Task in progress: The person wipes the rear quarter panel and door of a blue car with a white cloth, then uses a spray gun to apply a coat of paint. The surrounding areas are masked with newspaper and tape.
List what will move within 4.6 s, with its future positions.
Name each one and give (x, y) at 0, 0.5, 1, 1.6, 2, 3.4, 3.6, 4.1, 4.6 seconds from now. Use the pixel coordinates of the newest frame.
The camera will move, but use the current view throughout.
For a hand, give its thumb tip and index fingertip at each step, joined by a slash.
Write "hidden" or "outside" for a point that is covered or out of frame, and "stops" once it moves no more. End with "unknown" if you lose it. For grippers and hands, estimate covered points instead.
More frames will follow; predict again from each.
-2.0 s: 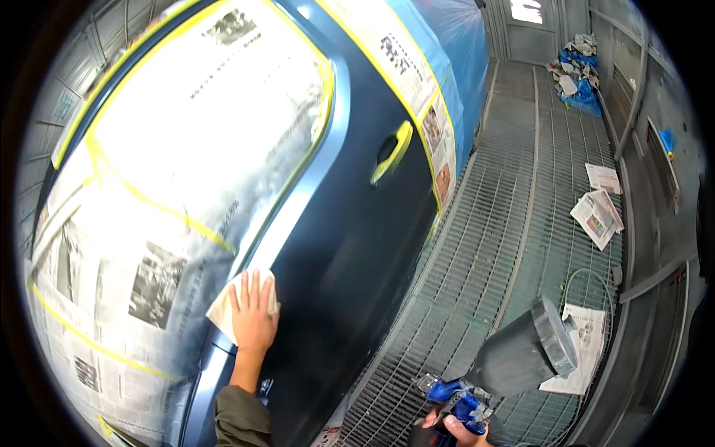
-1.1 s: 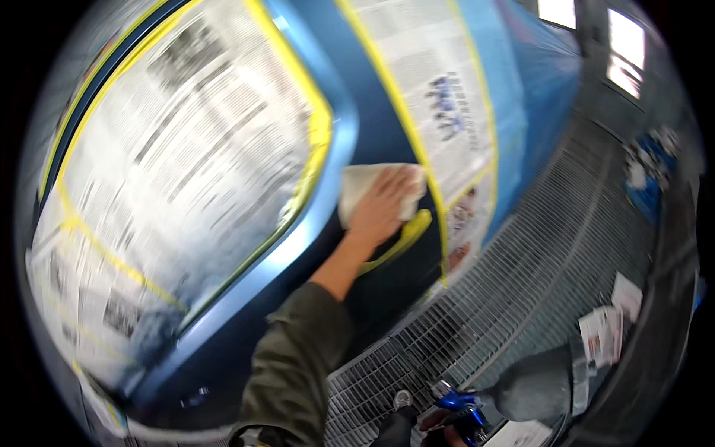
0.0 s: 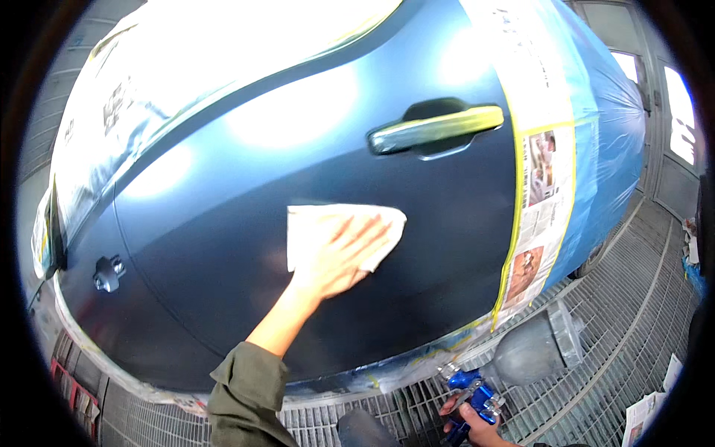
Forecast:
white wiping cloth: (338, 234) (427, 156) (262, 180) (293, 139) (423, 177) (459, 164) (485, 219) (444, 174) (466, 182)
blue spray gun with gray cup: (494, 372) (518, 367) (519, 360) (534, 360) (532, 353) (548, 369) (554, 368) (541, 380) (551, 376)
left hand: (366, 265)/(385, 228) (476, 165)/(448, 116) (303, 192)/(297, 153) (340, 166)/(353, 134) (467, 200)/(459, 152) (484, 202)/(494, 158) (487, 245)/(508, 214) (477, 215)/(485, 171) (485, 222)/(498, 187)
right hand: (458, 403)/(444, 406) (478, 396)/(469, 396) (487, 387)/(473, 389) (500, 386)/(485, 388) (514, 380)/(499, 380) (510, 395)/(500, 396) (513, 397)/(502, 398) (504, 405)/(495, 397) (513, 402)/(501, 397)

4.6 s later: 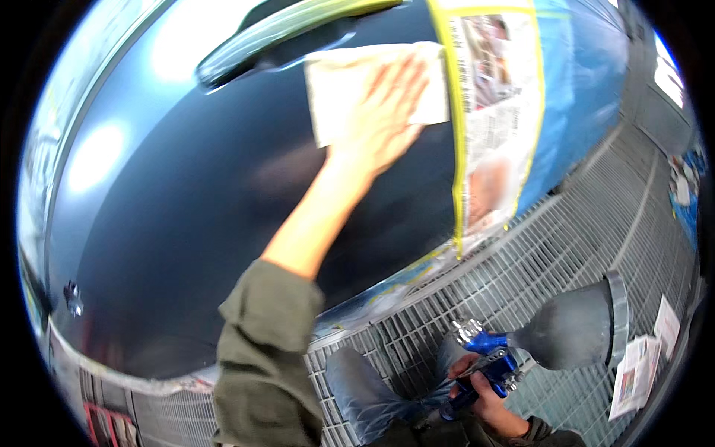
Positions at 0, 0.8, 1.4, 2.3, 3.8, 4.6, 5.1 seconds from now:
white wiping cloth: (374, 89) (74, 286) (49, 282) (105, 328) (209, 278) (330, 257) (383, 153)
blue spray gun with gray cup: (520, 341) (474, 342) (467, 311) (431, 321) (420, 305) (486, 331) (501, 331)
left hand: (412, 138)/(422, 90) (67, 259)/(66, 254) (54, 257)/(49, 250) (103, 307)/(95, 311) (235, 264)/(199, 260) (354, 274)/(361, 240) (405, 189)/(425, 147)
right hand: (470, 375)/(458, 363) (425, 380)/(419, 379) (439, 352)/(428, 348) (409, 360)/(401, 356) (434, 357)/(421, 342) (444, 362)/(433, 364) (467, 362)/(457, 360)

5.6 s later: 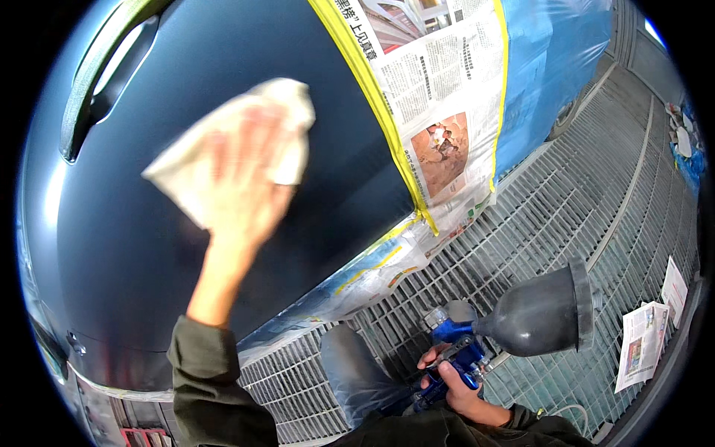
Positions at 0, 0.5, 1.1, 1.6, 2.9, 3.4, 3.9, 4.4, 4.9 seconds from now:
white wiping cloth: (235, 148) (349, 233) (376, 231) (264, 315) (371, 201) (238, 339) (338, 204) (292, 301) (268, 280)
blue spray gun with gray cup: (487, 329) (505, 337) (512, 337) (479, 333) (480, 367) (472, 318) (479, 343) (478, 342) (447, 350)
left hand: (284, 177)/(294, 124) (357, 250)/(380, 230) (379, 244)/(398, 225) (275, 318)/(289, 299) (376, 220)/(393, 191) (247, 346)/(253, 331) (365, 219)/(370, 188) (297, 310)/(309, 291) (283, 272)/(256, 265)
right hand: (444, 362)/(435, 353) (457, 369)/(444, 360) (461, 370)/(452, 360) (430, 372)/(425, 361) (424, 401)/(423, 386) (431, 353)/(426, 342) (444, 367)/(437, 362) (443, 369)/(434, 367) (425, 372)/(422, 358)

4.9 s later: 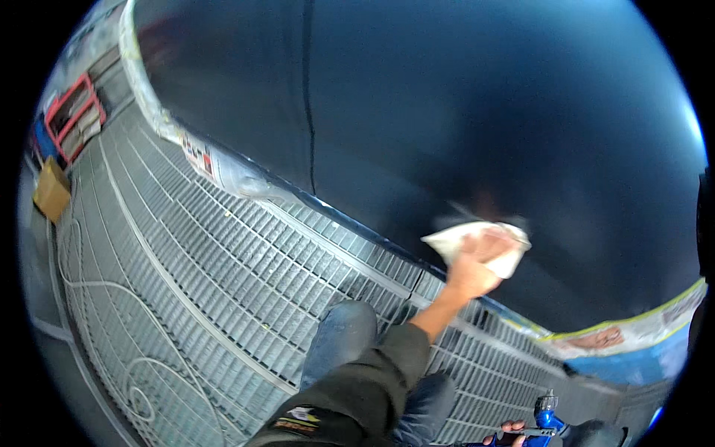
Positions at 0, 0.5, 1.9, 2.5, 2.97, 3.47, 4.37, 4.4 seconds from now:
white wiping cloth: (480, 246) (376, 186) hidden outside (332, 99) outside (663, 94) (670, 122)
blue spray gun with gray cup: (561, 429) (556, 364) (545, 361) (558, 350) (542, 346) (548, 379) (536, 389) (534, 391)
left hand: (496, 261)/(501, 233) (409, 177)/(373, 167) unknown
right hand: (520, 433)/(512, 422) (524, 394)/(512, 385) (518, 383)/(506, 376) (512, 369)/(502, 362) (513, 373)/(501, 366) (502, 394)/(498, 378) (514, 402)/(504, 393) (510, 402)/(499, 394)

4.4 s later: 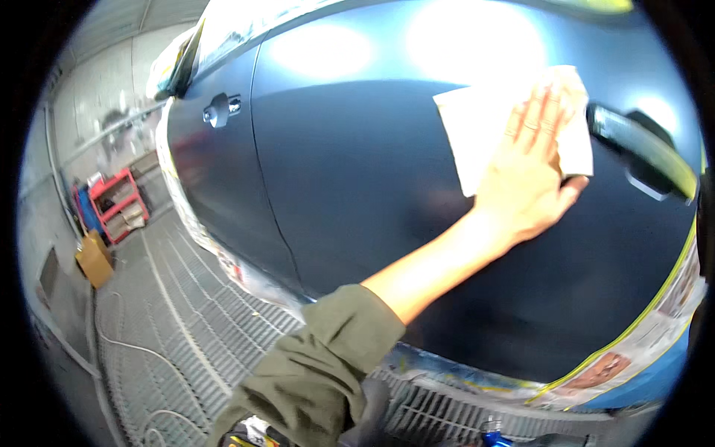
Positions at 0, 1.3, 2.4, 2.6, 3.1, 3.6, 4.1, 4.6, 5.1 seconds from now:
white wiping cloth: (514, 129) (267, 127) (265, 163) (245, 201) (225, 190) (250, 145) (277, 147) (252, 77) (273, 222)
blue spray gun with gray cup: (505, 439) (433, 395) (121, 373) (139, 337) (203, 330) (220, 364) (225, 388) (221, 410) (221, 396)
left hand: (583, 183)/(559, 114) (301, 130)/(284, 103) (256, 175)/(277, 163) (236, 214)/(252, 203) (226, 209)/(230, 194) (261, 180)/(257, 158) (284, 180)/(291, 159) (270, 100)/(269, 67) (270, 237)/(283, 236)
right hand: outside/(464, 446) (349, 444)/(343, 442) (116, 335)/(123, 335) (134, 313)/(141, 316) (192, 315)/(198, 315) (207, 344)/(209, 341) (211, 368)/(213, 366) (206, 382)/(211, 380) (204, 371)/(209, 370)

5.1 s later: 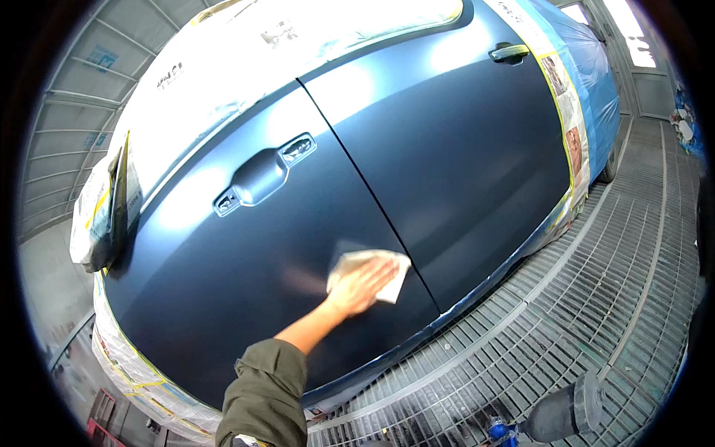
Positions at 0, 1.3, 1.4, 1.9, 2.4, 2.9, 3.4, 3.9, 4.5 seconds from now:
white wiping cloth: (371, 275) (314, 374) (344, 350) (404, 308) (299, 383) (358, 322) (231, 386) (253, 329) (313, 171)
blue spray gun with gray cup: (525, 427) outside outside outside outside (461, 446) (384, 420) (384, 442) outside
left hand: (375, 296)/(396, 268) (316, 382)/(335, 374) (344, 362)/(365, 352) (397, 328)/(420, 314) (301, 390)/(320, 385) (367, 334)/(374, 313) (236, 392)/(240, 382) (261, 338)/(263, 319) (326, 183)/(330, 160)
right hand: outside outside outside outside outside outside (356, 434)/(359, 431) (347, 446)/(355, 441) outside

